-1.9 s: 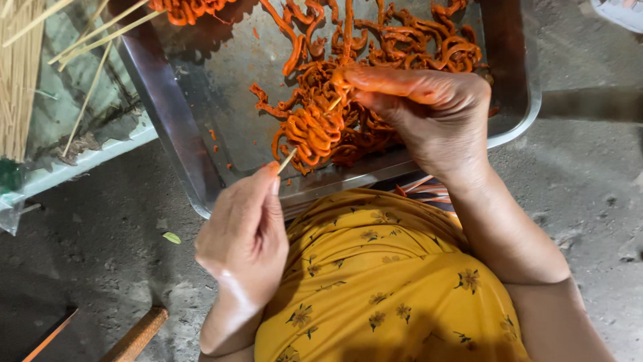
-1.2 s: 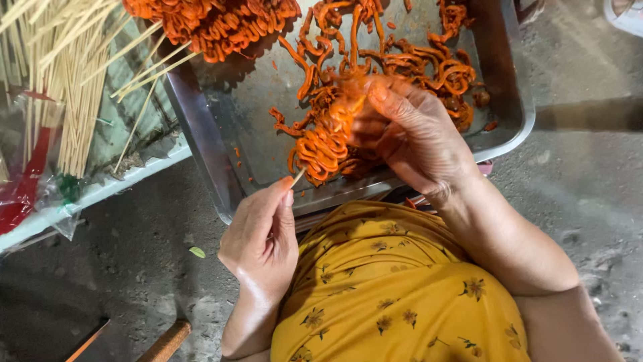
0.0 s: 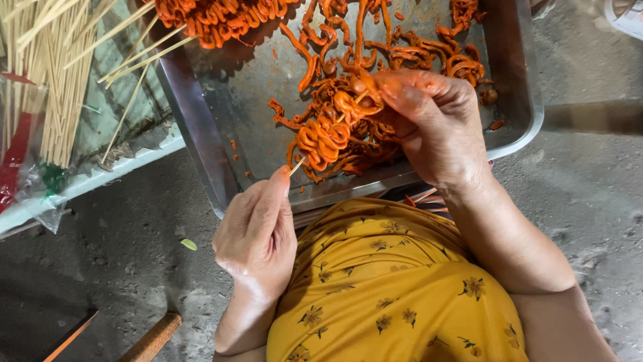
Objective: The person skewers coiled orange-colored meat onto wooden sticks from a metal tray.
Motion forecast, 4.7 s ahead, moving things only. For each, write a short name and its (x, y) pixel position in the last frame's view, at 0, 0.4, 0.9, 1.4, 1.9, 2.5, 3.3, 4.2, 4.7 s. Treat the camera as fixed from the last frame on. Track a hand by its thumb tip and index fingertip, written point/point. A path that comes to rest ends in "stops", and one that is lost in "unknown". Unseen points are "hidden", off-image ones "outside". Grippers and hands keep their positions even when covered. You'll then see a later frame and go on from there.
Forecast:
left hand: (282, 184)/(281, 171) (285, 181)/(280, 168) (285, 178)/(278, 167) (280, 181)/(272, 168) (287, 182)/(280, 169) (295, 194)/(287, 179) (292, 178)/(286, 166) (284, 181)/(285, 164) (290, 180)/(291, 164)
right hand: (391, 93)/(381, 82) (392, 96)/(380, 87) (375, 114)/(373, 110) (384, 103)/(378, 84) (400, 96)/(395, 82) (388, 107)/(387, 85) (398, 78)/(380, 67) (390, 94)/(389, 73) (383, 100)/(381, 83)

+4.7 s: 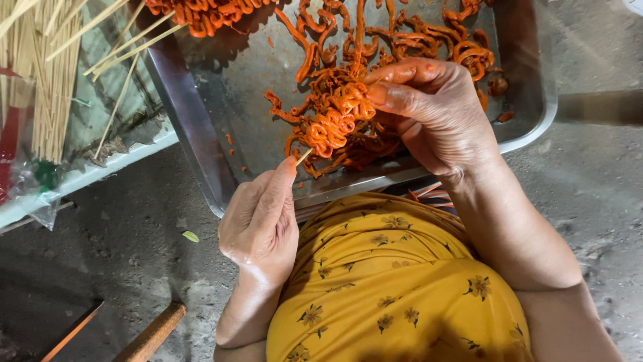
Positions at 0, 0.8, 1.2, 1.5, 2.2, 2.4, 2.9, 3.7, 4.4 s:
wooden skewer with coiled orange meat: (336, 121) (326, 114) (316, 112) (321, 116) (326, 113) (308, 106) (306, 103) (322, 112) (341, 121)
left hand: (287, 178)/(287, 162) (292, 168)/(290, 158) (289, 170)/(287, 156) (289, 170)/(288, 160) (294, 166)/(292, 153) (281, 166)/(277, 153) (283, 168)/(289, 160) (285, 164)/(280, 156) (302, 172)/(295, 164)
right hand: (384, 93)/(381, 74) (372, 94)/(350, 81) (367, 112)/(358, 112) (350, 137)/(351, 121) (373, 122)/(353, 128) (372, 113)/(353, 113) (390, 116)/(360, 95) (364, 131)/(349, 108) (369, 117)/(361, 137)

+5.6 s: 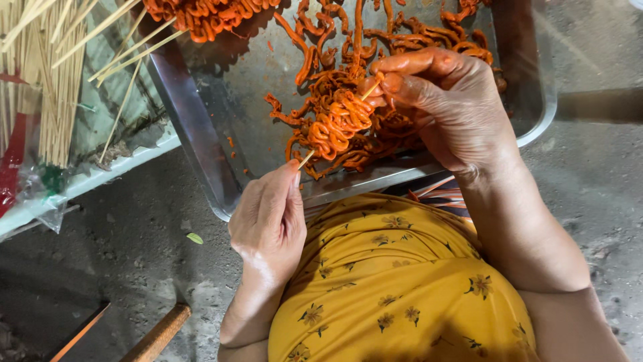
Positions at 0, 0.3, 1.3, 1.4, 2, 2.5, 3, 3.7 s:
wooden skewer with coiled orange meat: (339, 124) (336, 124) (326, 120) (327, 121) (334, 124) (336, 127) (331, 126) (329, 127)
left hand: (296, 173)/(291, 164) (292, 175)/(288, 164) (287, 174)/(280, 166) (288, 175)/(280, 168) (292, 177)/(286, 168) (290, 180)/(285, 167) (286, 179)/(281, 169) (275, 177)/(270, 169)
right hand: (400, 78)/(389, 65) (394, 80)/(387, 63) (388, 94)/(369, 104) (390, 84)/(367, 88) (397, 74)/(387, 71) (396, 76)/(384, 76) (370, 98)/(369, 87) (383, 89)/(372, 76)

